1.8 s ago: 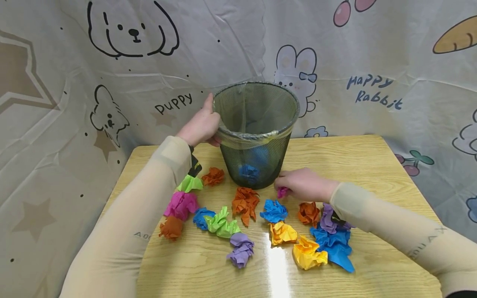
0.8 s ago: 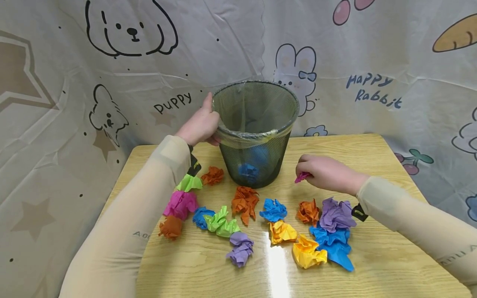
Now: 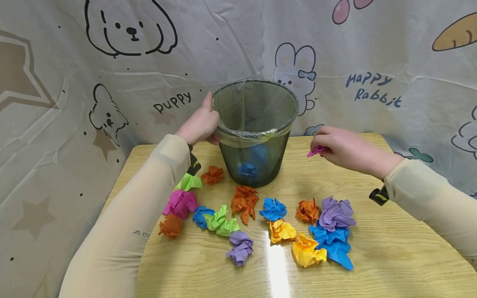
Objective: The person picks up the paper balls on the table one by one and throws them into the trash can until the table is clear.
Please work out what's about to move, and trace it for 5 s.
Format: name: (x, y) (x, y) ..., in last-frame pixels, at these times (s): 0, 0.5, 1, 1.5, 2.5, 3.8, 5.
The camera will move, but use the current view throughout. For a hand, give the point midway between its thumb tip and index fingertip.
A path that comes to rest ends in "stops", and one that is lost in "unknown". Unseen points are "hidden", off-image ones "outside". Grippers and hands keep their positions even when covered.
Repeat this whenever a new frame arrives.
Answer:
pink crumpled paper ball: (317, 151) (321, 133) (317, 110) (296, 102) (264, 107) (260, 155) (260, 155)
right hand: (307, 153) (312, 135) (310, 112) (289, 105) (258, 112) (260, 100) (292, 149)

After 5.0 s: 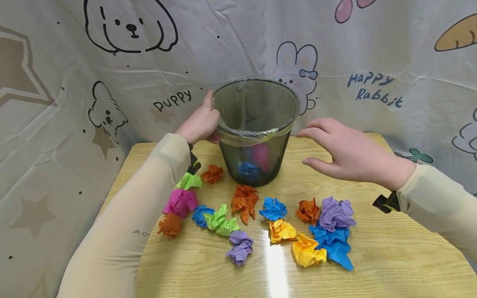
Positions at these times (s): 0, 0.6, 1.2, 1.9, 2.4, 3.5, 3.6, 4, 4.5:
blue crumpled paper ball: (273, 209) (273, 209) (273, 209) (270, 210) (270, 210) (269, 196) (270, 195) (269, 187) (266, 173)
right hand: (293, 149) (276, 197) (266, 211) (263, 211) (265, 211) (263, 195) (263, 195) (263, 188) (259, 176)

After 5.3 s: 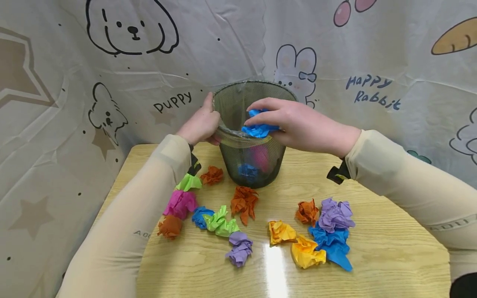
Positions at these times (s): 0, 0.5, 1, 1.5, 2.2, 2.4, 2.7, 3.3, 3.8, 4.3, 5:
blue crumpled paper ball: (259, 125) (262, 104) (259, 106) (256, 110) (242, 161) stops
right hand: (253, 129) (255, 110) (253, 110) (248, 112) (251, 106) (256, 109) (263, 127) (260, 188) (264, 219) (265, 232) (266, 241)

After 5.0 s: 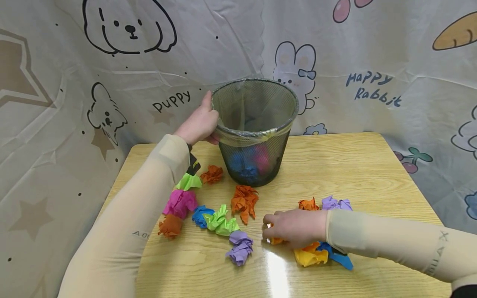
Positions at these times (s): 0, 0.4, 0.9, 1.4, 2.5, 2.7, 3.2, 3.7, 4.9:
yellow crumpled paper ball: (277, 237) (276, 236) (274, 237) (273, 227) (268, 201) (267, 193) (266, 175) (264, 152) (264, 104)
right hand: (266, 240) (267, 238) (267, 238) (263, 227) (264, 201) (263, 196) (260, 181) (258, 162) (252, 108)

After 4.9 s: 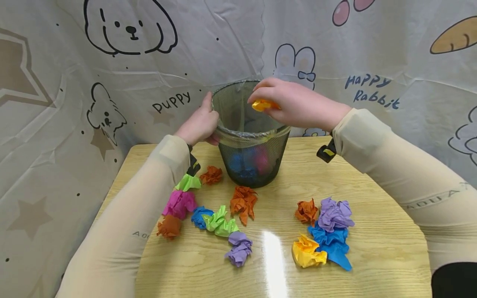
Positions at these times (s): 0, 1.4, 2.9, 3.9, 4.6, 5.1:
yellow crumpled paper ball: (264, 105) (254, 164) stops
yellow crumpled paper ball: (308, 252) (308, 252) (308, 252) (308, 252) (300, 259) (294, 256)
right hand: (253, 109) (245, 111) (252, 180) (288, 261) (286, 255) (280, 252)

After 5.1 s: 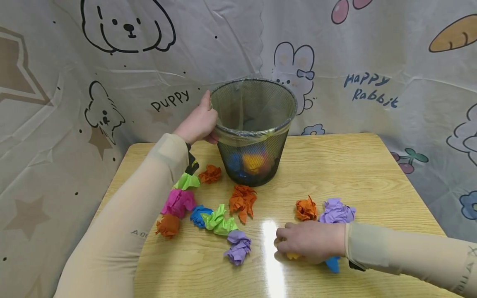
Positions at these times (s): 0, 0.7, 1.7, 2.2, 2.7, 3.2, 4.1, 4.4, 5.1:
yellow crumpled paper ball: (293, 254) (286, 251) (274, 218) (278, 186) (283, 140) (284, 102) (267, 90) (265, 92) (258, 163)
right hand: (279, 251) (275, 248) (267, 216) (272, 191) (271, 147) (269, 106) (255, 95) stops

